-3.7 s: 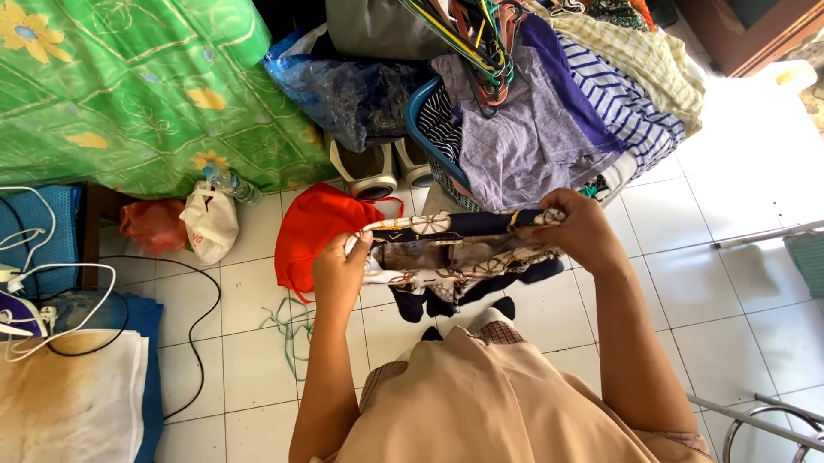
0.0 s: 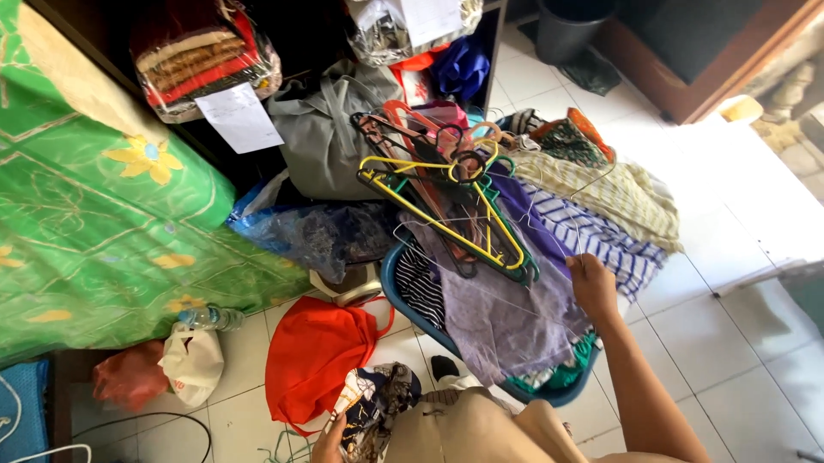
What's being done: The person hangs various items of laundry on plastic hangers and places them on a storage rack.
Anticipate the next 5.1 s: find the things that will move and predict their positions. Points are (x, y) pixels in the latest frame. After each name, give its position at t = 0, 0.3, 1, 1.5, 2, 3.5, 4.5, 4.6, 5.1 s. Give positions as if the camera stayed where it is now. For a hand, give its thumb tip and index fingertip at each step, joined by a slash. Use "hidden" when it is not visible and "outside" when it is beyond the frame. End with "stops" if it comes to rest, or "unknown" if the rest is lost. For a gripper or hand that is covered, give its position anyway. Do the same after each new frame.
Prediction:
navy and white patterned shirt: hidden (380, 421) (413, 453) (458, 409) (465, 387) stops
thin wire hanger: (547, 264) (575, 276) (547, 269) (561, 267) (567, 272) (548, 264) (585, 201) (611, 188) (693, 191)
thin wire hanger: hidden hidden hidden hidden hidden hidden hidden (611, 195) (691, 204)
bunch of yellow, green and black plastic hangers: (451, 206) (451, 206) (451, 206) (451, 206) (451, 206) (490, 283) (548, 290) (528, 292) (504, 253)
right hand: (568, 258)/(574, 264) (598, 277)/(609, 288) (589, 282)/(581, 284) (579, 270)/(591, 258) (589, 249)/(574, 260) (562, 280)/(562, 276) (597, 202)/(594, 200) (625, 198)/(623, 199) (739, 176)/(725, 185)

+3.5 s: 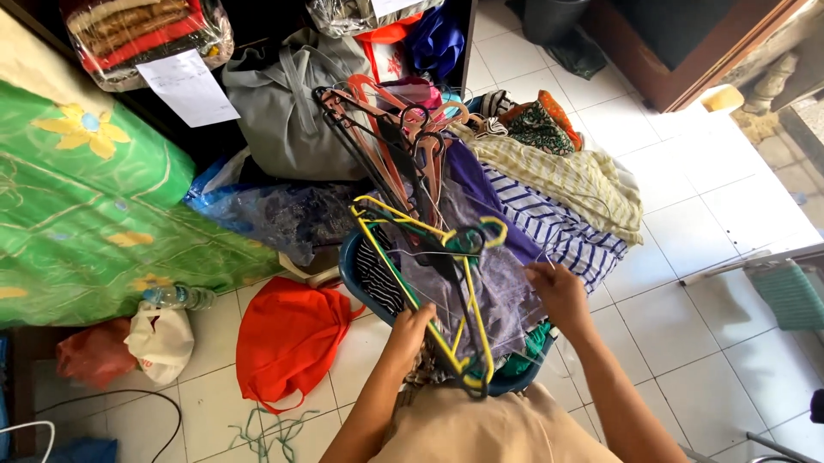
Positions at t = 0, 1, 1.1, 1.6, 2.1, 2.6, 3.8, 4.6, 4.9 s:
navy and white patterned shirt: (422, 369) (422, 369) (422, 369) (422, 369) (422, 369) (422, 369) (399, 341) (394, 344) (394, 367)
thin wire hanger: (515, 257) (552, 194) (579, 181) (653, 188) (515, 245) (524, 239) (601, 257) (656, 242) (652, 261)
thin wire hanger: hidden hidden (575, 189) (639, 204) (495, 246) (485, 234) (447, 254) stops
bunch of yellow, green and black plastic hangers: (438, 283) (479, 286) (456, 288) (451, 246) (447, 266) (437, 262) stops
left hand: (430, 305)/(433, 320) (471, 344)/(465, 354) (449, 343)/(449, 347) (453, 277)/(457, 288) (457, 296)/(450, 315) (439, 318)/(433, 307) (386, 313)/(392, 314) (381, 334)/(377, 332) (382, 386)/(367, 371)
right hand: (528, 274)/(529, 269) (564, 196)/(562, 193) (594, 192)/(591, 193) (698, 174)/(685, 183) (535, 223)/(533, 228) (541, 219)/(541, 215) (653, 214)/(651, 204) (708, 248)/(702, 241) (731, 271)/(719, 274)

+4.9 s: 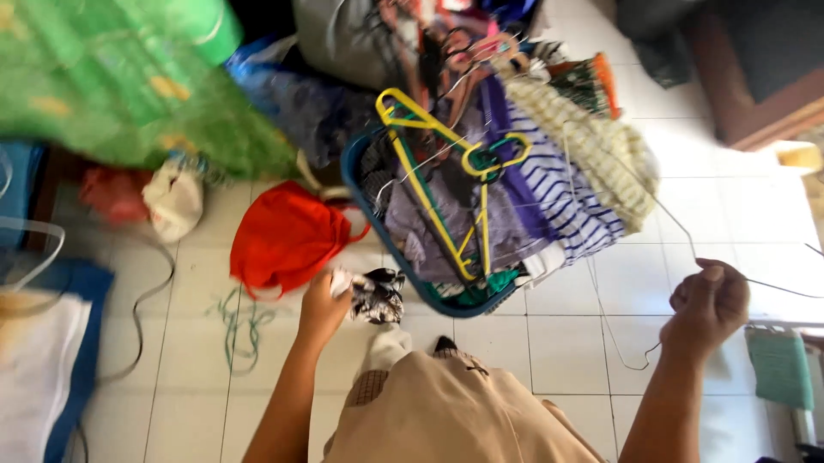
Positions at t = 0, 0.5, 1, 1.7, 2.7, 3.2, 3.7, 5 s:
navy and white patterned shirt: (371, 293) (331, 315) (278, 315) (305, 350) (303, 383) (320, 385) (304, 390) (302, 367)
thin wire hanger: (637, 244) (496, 312) (391, 324) (354, 341) (272, 353) (293, 357) (318, 364) (316, 324)
left hand: (351, 289)/(342, 272) (313, 267)/(298, 252) (321, 317)/(325, 288) (293, 329)/(280, 316) (226, 357)/(232, 331) (234, 394)/(238, 369) (228, 393)/(239, 371) (227, 341)/(226, 321)
right hand: (709, 269)/(697, 271) (477, 329)/(475, 328) (375, 322)/(376, 324) (365, 350)/(375, 340) (425, 374)/(401, 363) (430, 337)/(437, 318) (439, 316)/(436, 307) (422, 348)/(418, 338)

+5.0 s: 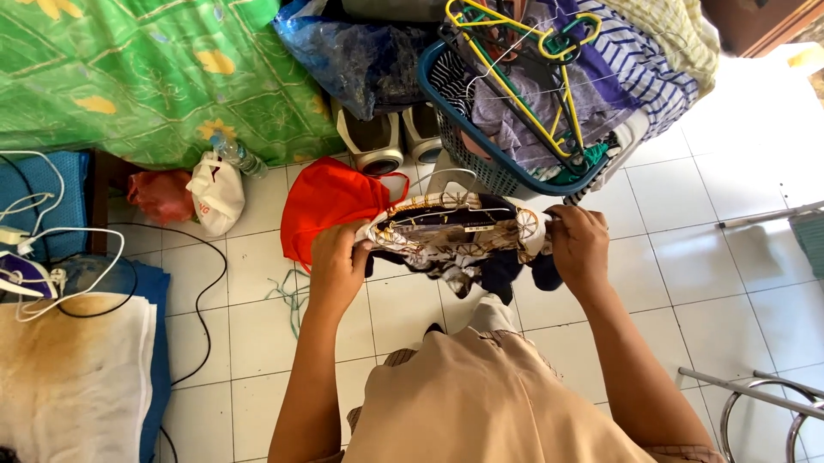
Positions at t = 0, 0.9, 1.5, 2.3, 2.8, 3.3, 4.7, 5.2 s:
navy and white patterned shirt: (457, 240) (426, 258) (485, 243) (498, 234) (457, 228) (365, 174) outside outside
thin wire hanger: (451, 212) (398, 216) (467, 203) (494, 189) (441, 167) (398, 113) outside outside
left hand: (367, 242)/(364, 223) (385, 241)/(352, 222) (431, 207)/(432, 200) (473, 253)/(463, 242) (485, 268)/(469, 256) (383, 322)/(374, 315) outside outside
right hand: (555, 220)/(550, 209) (520, 266)/(512, 264) (575, 254)/(569, 258) (606, 242)/(612, 252) (583, 225)/(586, 233) (484, 177)/(476, 185) outside outside

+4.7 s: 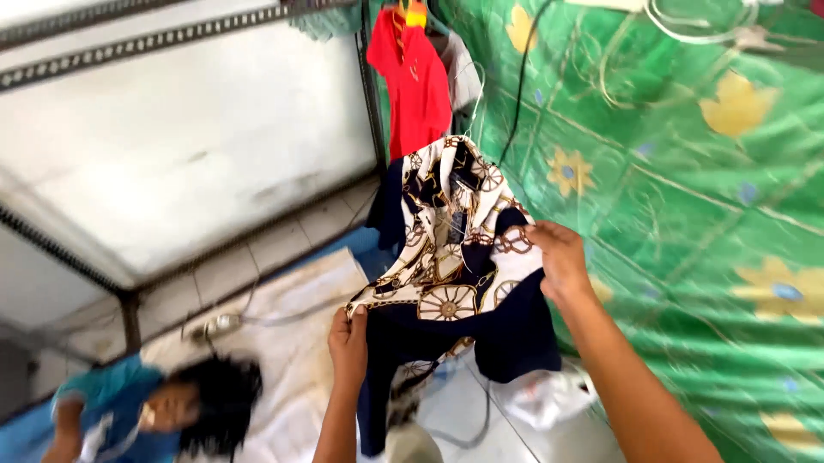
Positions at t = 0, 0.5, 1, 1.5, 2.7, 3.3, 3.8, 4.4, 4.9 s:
navy and white patterned shirt: (453, 264) (407, 143) (408, 110) (376, 105) hidden hidden hidden hidden hidden
thin wire hanger: (463, 161) (404, 60) (402, 30) hidden hidden hidden hidden hidden hidden
left hand: (361, 308)/(364, 319) (356, 199)/(357, 200) (360, 177)/(360, 170) (425, 263)/(431, 262) outside outside outside outside outside
right hand: (530, 230)/(527, 229) (458, 98)/(458, 99) (442, 69)/(444, 73) (464, 241)/(463, 245) outside outside unknown

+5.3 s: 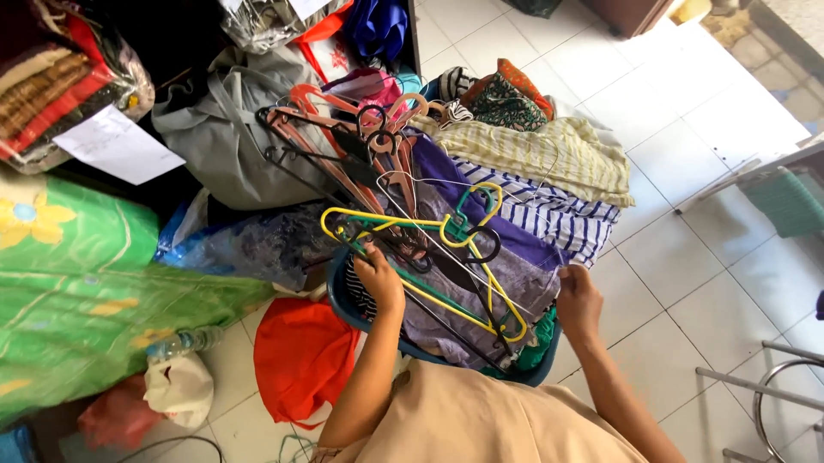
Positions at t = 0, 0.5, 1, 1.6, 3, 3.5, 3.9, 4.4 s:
thin wire hanger: (483, 238) (511, 239) (531, 242) (541, 246) hidden (761, 339) (711, 278) (503, 380)
bunch of yellow, green and black plastic hangers: (431, 268) (412, 245) (370, 169) (365, 170) (367, 168) (343, 153) stops
lavender and purple shirt: (470, 283) (470, 283) (470, 283) (471, 282) hidden (649, 341) (588, 333) (517, 431)
left hand: (372, 243)/(373, 243) (357, 219)/(361, 212) (325, 147)/(315, 146) (400, 221)/(377, 194) (401, 223)/(401, 197) (516, 297)/(494, 267) (513, 333)/(504, 319) outside/(538, 460)
right hand: (562, 272)/(563, 269) (560, 252)/(559, 253) (580, 280)/(575, 281) (499, 249)/(519, 236) unknown

